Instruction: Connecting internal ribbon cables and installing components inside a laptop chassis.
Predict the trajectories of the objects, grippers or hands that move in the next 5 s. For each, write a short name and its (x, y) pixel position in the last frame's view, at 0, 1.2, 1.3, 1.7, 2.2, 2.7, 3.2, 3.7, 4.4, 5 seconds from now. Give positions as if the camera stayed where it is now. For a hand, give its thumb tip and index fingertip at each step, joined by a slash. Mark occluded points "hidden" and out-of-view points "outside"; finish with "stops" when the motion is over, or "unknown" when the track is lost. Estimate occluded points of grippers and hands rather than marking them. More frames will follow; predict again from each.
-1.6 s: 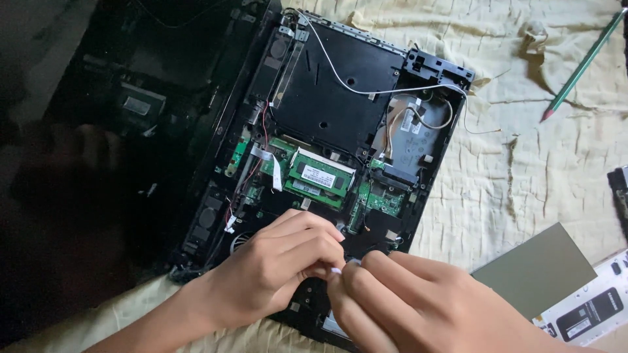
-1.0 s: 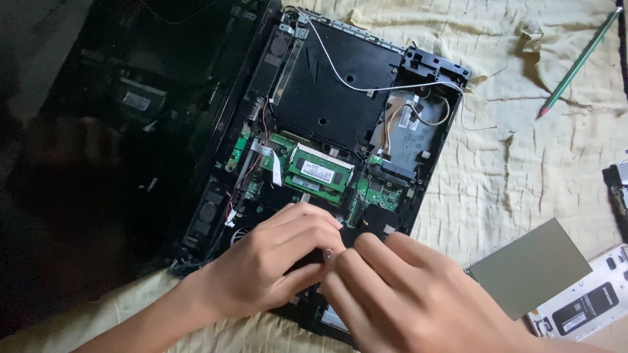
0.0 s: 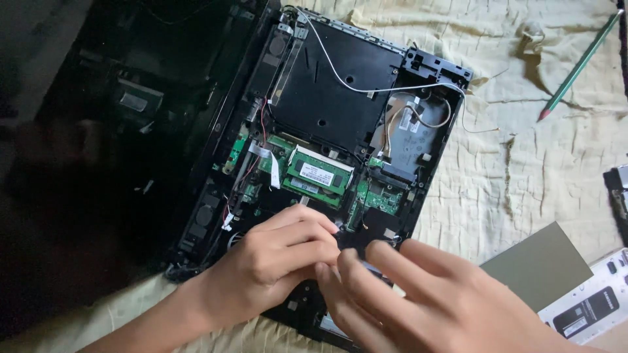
small white ribbon cable: (369, 268) (327, 273) (329, 276) (329, 274) (329, 271) (326, 264) (324, 257) (325, 262) (325, 270) (334, 271)
left hand: (327, 257)/(335, 265) (324, 284)/(338, 263) (326, 274)/(336, 267) (325, 258)/(326, 279) (316, 253)/(324, 277) (322, 270)/(346, 272) (334, 271)/(338, 258) (326, 263)/(332, 272) (328, 272)/(343, 268) (329, 259)/(337, 271)
right hand: (341, 307)/(324, 278) (297, 288)/(358, 294) (294, 287)/(359, 295) (325, 311)/(355, 304) (325, 306)/(339, 295) (308, 305)/(348, 306) (306, 289)/(355, 282) (316, 305)/(348, 290) (316, 310)/(349, 311) (324, 322)/(319, 271)

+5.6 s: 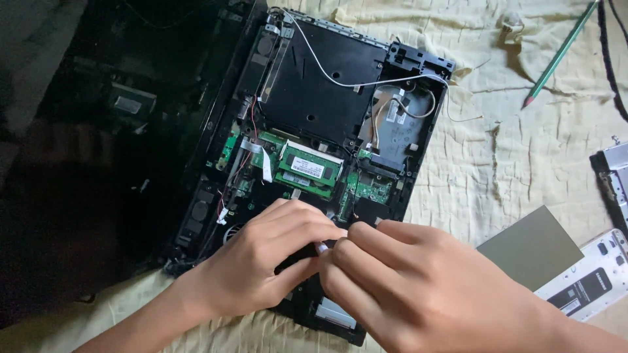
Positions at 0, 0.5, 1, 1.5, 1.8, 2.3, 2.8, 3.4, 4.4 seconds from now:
left hand: (328, 258)/(345, 238) (334, 265)/(333, 256) (321, 248)/(332, 257) (322, 253)/(344, 245) (324, 260)/(344, 238) (323, 260)/(342, 242) (332, 292)/(343, 246) stops
right hand: (319, 296)/(352, 287) (319, 290)/(362, 298) (319, 296)/(332, 273) (326, 280)/(358, 285) (327, 287)/(372, 303) (334, 279)/(365, 289) (334, 285)/(368, 287) (333, 285)/(366, 284) (332, 288)/(364, 283)

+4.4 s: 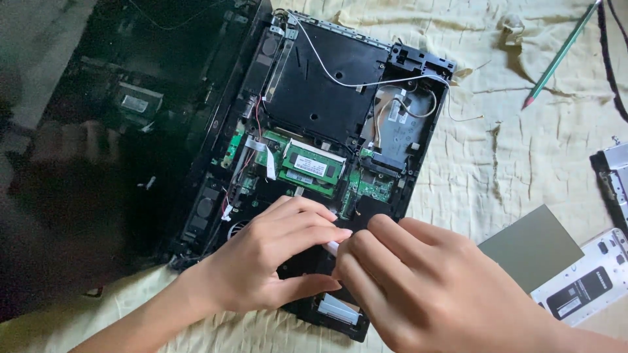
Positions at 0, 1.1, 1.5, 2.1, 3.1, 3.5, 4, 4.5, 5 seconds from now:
small white ribbon cable: (332, 247) (323, 244) (323, 241) (323, 237) hidden hidden hidden hidden hidden
left hand: (337, 288)/(348, 238) (327, 269)/(324, 242) (322, 246)/(333, 248) (326, 251)/(334, 242) (321, 254)/(345, 240) (321, 242)/(326, 246) (326, 246)/(339, 246) (332, 275)/(322, 253) (322, 250)/(330, 255)
right hand: (336, 278)/(367, 275) (312, 263)/(347, 259) (304, 264)/(346, 263) (329, 258)/(332, 239) (323, 260)/(355, 271) (298, 273)/(349, 265) (328, 281)/(347, 270) (290, 277)/(335, 271) (324, 299)/(311, 258)

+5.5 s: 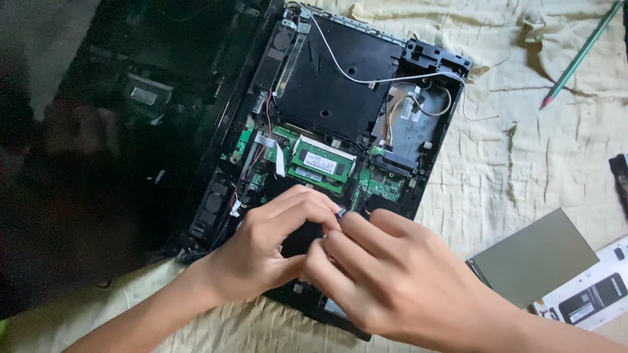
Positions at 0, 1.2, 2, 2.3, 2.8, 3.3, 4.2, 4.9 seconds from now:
left hand: (334, 260)/(334, 235) (333, 253)/(333, 234) (328, 244)/(352, 244) (332, 277)/(329, 242) (325, 235)/(333, 249) (334, 234)/(334, 244) (337, 243)/(331, 243) (344, 251)/(348, 220)
right hand: (313, 259)/(333, 253) (315, 237)/(349, 239) (326, 267)/(355, 277) (328, 246)/(354, 261) (331, 266)/(354, 265) (318, 254)/(356, 254) (320, 245)/(362, 256) (336, 249)/(361, 258)

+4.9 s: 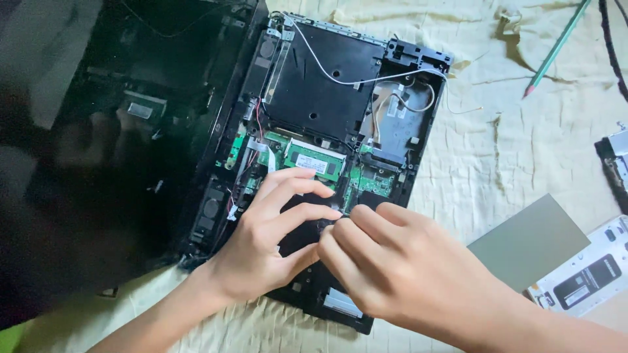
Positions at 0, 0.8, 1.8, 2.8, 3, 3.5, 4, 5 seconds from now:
left hand: (331, 247)/(335, 218) (331, 243)/(331, 230) (334, 248)/(343, 216) (333, 244)/(333, 213) (331, 246)/(338, 207) (335, 245)/(337, 202) (330, 239)/(333, 204) (333, 233)/(336, 202)
right hand: (323, 246)/(348, 253) (332, 235)/(357, 253) (322, 252)/(347, 265) (316, 230)/(338, 233) (313, 233)/(336, 243) (309, 243)/(328, 242) (315, 250)/(305, 236) (317, 243)/(305, 227)

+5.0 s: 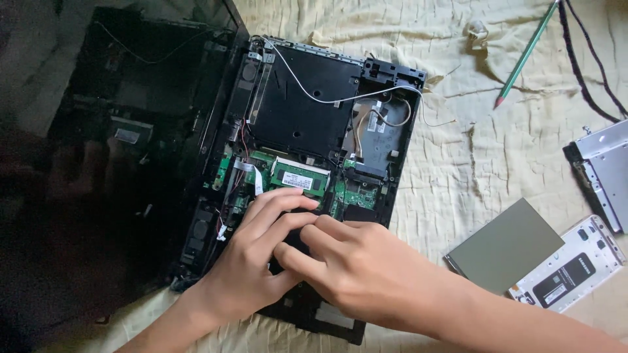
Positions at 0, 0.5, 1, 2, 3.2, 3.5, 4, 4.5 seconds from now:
left hand: (316, 252)/(318, 221) (314, 267)/(322, 220) (309, 246)/(317, 222) (324, 262)/(324, 224) (321, 257)/(322, 222) (317, 256)/(319, 221) (323, 263)/(324, 222) (311, 261)/(313, 246)
right hand: (301, 263)/(289, 248) (297, 264)/(310, 260) (308, 267)/(300, 268) (310, 251)/(310, 246) (304, 264)/(301, 257) (308, 270)/(294, 264) (305, 267)/(302, 260) (304, 264)/(310, 264)

